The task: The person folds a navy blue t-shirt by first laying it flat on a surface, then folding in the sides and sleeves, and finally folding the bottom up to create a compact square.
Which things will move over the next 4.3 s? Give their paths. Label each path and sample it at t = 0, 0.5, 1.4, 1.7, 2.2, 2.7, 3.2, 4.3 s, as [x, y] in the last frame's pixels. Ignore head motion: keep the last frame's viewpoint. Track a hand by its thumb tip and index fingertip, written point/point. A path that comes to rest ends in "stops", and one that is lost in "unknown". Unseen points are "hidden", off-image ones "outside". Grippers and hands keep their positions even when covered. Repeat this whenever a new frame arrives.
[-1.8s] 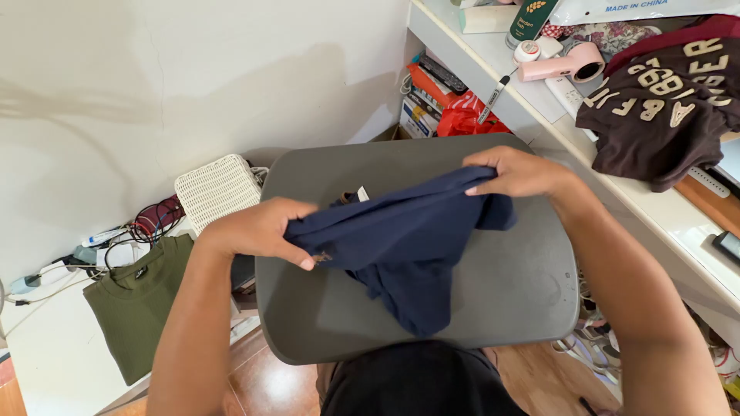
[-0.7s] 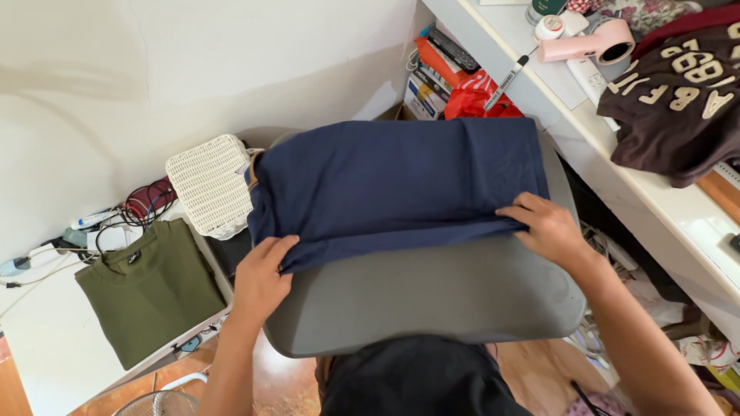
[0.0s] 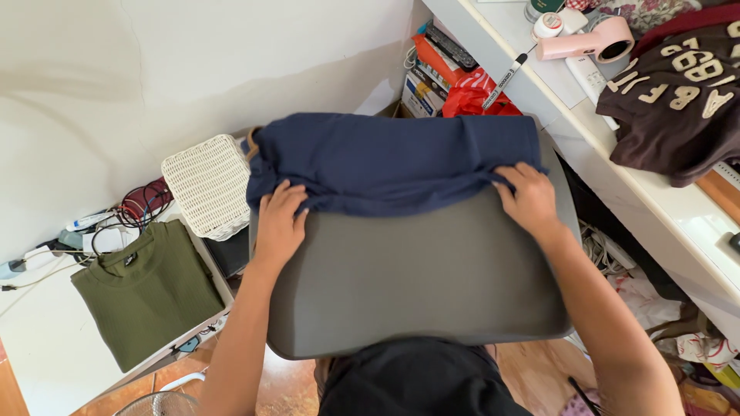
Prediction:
navy blue t-shirt: [395, 162] [393, 134] [393, 135] [391, 158] [388, 177] [391, 188] [392, 192] [397, 185]
left hand: [304, 211]/[304, 198] [292, 157]/[273, 147] [250, 152]/[253, 148] [261, 207]/[272, 192] [264, 254]/[275, 234] [262, 276]/[272, 254] [261, 284]/[276, 263] [252, 248]/[259, 227]
right hand: [498, 183]/[499, 173] [502, 133]/[498, 122] [532, 138]/[516, 129] [535, 176]/[515, 166] [547, 217]/[527, 201] [550, 233]/[530, 217] [556, 246]/[537, 230] [587, 221]/[569, 207]

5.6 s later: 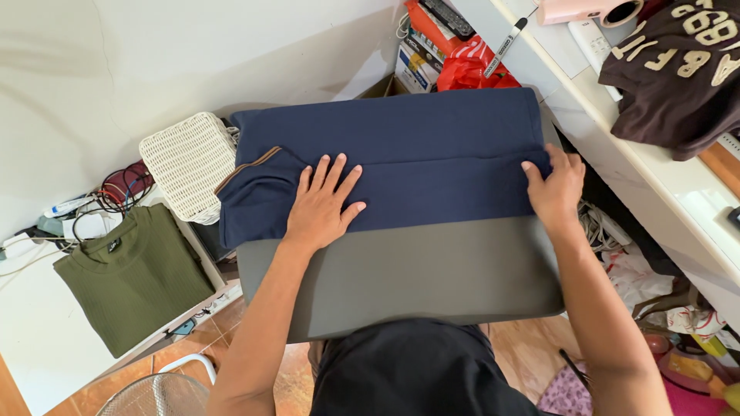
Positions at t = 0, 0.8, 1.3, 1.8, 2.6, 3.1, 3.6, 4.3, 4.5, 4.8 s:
navy blue t-shirt: [391, 162] [400, 164] [407, 164] [399, 168] [404, 162] [402, 164] [397, 165] [395, 162] stops
left hand: [363, 205]/[357, 168] [379, 214]/[369, 176] [241, 240]/[222, 229] [234, 226]/[229, 222] [239, 216]/[218, 209] [267, 200]/[249, 179] [290, 188]/[287, 169] [323, 204]/[314, 172] [347, 215]/[333, 172] [341, 217]/[328, 172]
right hand: [527, 164]/[549, 145] [520, 173]/[532, 152] [342, 170]/[336, 151] [289, 154]/[294, 148] [308, 134]/[318, 124] [317, 211]/[291, 202] [348, 195]/[328, 191] [342, 195]/[331, 172] [385, 194]/[383, 160] [463, 179]/[473, 147]

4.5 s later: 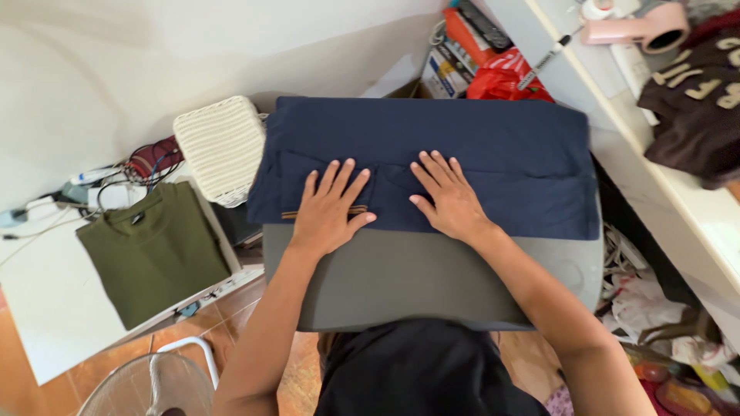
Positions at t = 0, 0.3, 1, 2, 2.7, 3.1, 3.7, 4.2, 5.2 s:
navy blue t-shirt: [425, 165] [425, 165] [424, 161] [417, 185] stops
left hand: [375, 216]/[365, 172] [368, 217]/[360, 171] [255, 209]/[239, 194] [388, 218]/[380, 177] [362, 168]/[351, 131] [419, 157]/[415, 121] [399, 167]/[391, 129] [372, 138]/[353, 104] [351, 104]/[341, 95]
right hand: [414, 199]/[416, 164] [493, 191]/[507, 160] [551, 230]/[550, 223] [467, 210]/[476, 168] [480, 169]/[499, 131] [426, 152]/[431, 118] [475, 165]/[487, 130] [489, 145]/[510, 112] [526, 103]/[528, 95]

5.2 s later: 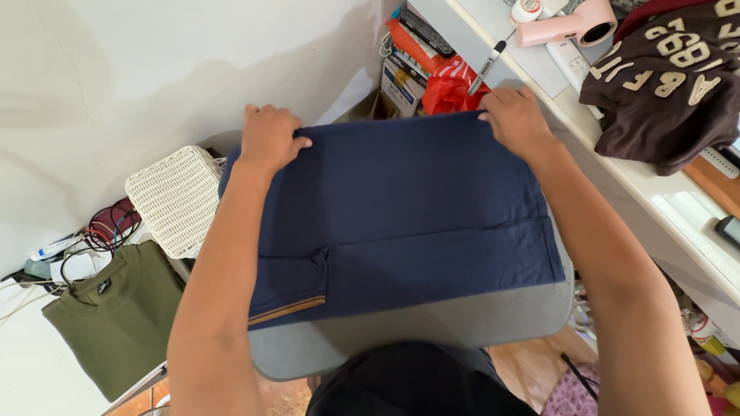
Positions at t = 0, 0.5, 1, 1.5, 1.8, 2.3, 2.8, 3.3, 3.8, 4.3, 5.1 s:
navy blue t-shirt: [387, 216] [389, 238] [387, 248] [388, 247] [387, 212] [391, 213] [397, 216] [387, 224] [388, 222] [396, 221] [409, 213]
left hand: [307, 144]/[295, 136] [291, 225]/[303, 212] [298, 266]/[309, 248] [327, 203]/[325, 192] [336, 169]/[333, 157] [360, 234]/[357, 211] [332, 246]/[327, 236] [286, 237]/[278, 222] [271, 233]/[268, 228] [225, 239]/[237, 240] [224, 169]/[226, 160]
right hand: [483, 118]/[484, 110] [516, 191]/[501, 187] [521, 227]/[510, 220] [505, 182]/[506, 170] [519, 146]/[525, 137] [507, 203]/[507, 194] [382, 236]/[377, 215] [298, 221]/[295, 208] [318, 256]/[308, 253] [319, 265]/[288, 256] [316, 262]/[295, 257]

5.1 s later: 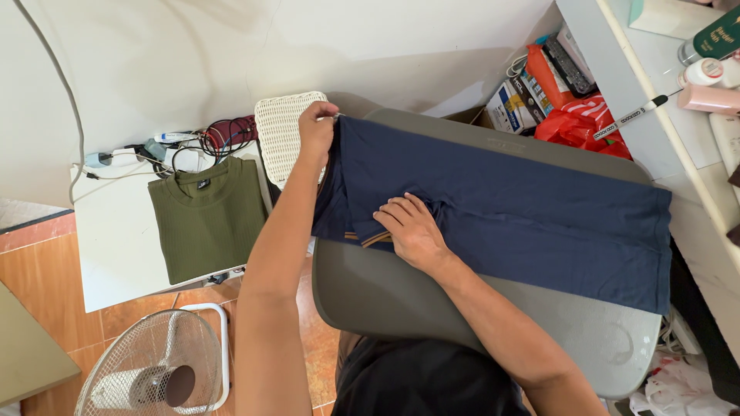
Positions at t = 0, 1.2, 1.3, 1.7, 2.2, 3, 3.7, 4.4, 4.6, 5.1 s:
left hand: [334, 118]/[339, 112] [367, 204]/[368, 196] [367, 205]/[367, 197] [354, 202]/[363, 175] [356, 177]/[348, 155] [332, 207]/[306, 194] [391, 162]/[378, 133] [440, 182]/[438, 153] [435, 177]/[434, 149] [487, 199]/[488, 166]
right hand: [394, 226]/[378, 214] [392, 234]/[389, 188] [401, 227]/[393, 190] [419, 176]/[412, 167] [417, 167]/[416, 154] [394, 219]/[396, 189] [403, 190]/[411, 161] [463, 184]/[479, 155] [494, 187]/[516, 160] [523, 193]/[551, 169]

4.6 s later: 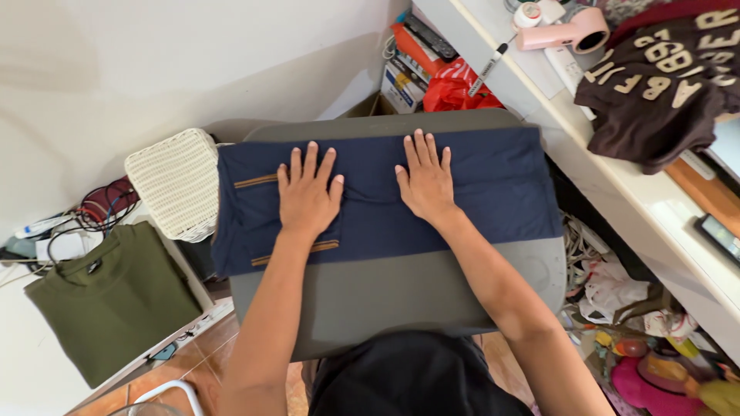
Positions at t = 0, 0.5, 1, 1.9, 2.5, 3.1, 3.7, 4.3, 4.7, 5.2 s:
left hand: [339, 177]/[330, 150] [392, 183]/[383, 152] [391, 186]/[383, 154] [391, 184]/[383, 155] [320, 194]/[308, 167] [223, 199]/[201, 194] [282, 158]/[259, 135] [341, 187]/[327, 160] [332, 187]/[320, 162] [401, 214]/[392, 178]
right hand: [398, 169]/[410, 137] [426, 166]/[443, 136] [490, 162]/[514, 138] [474, 179]/[496, 155] [330, 198]/[333, 163] [319, 206]/[318, 173] [316, 198]/[316, 167] [384, 179]/[387, 149] [430, 173]/[438, 145] [479, 164]/[498, 140]

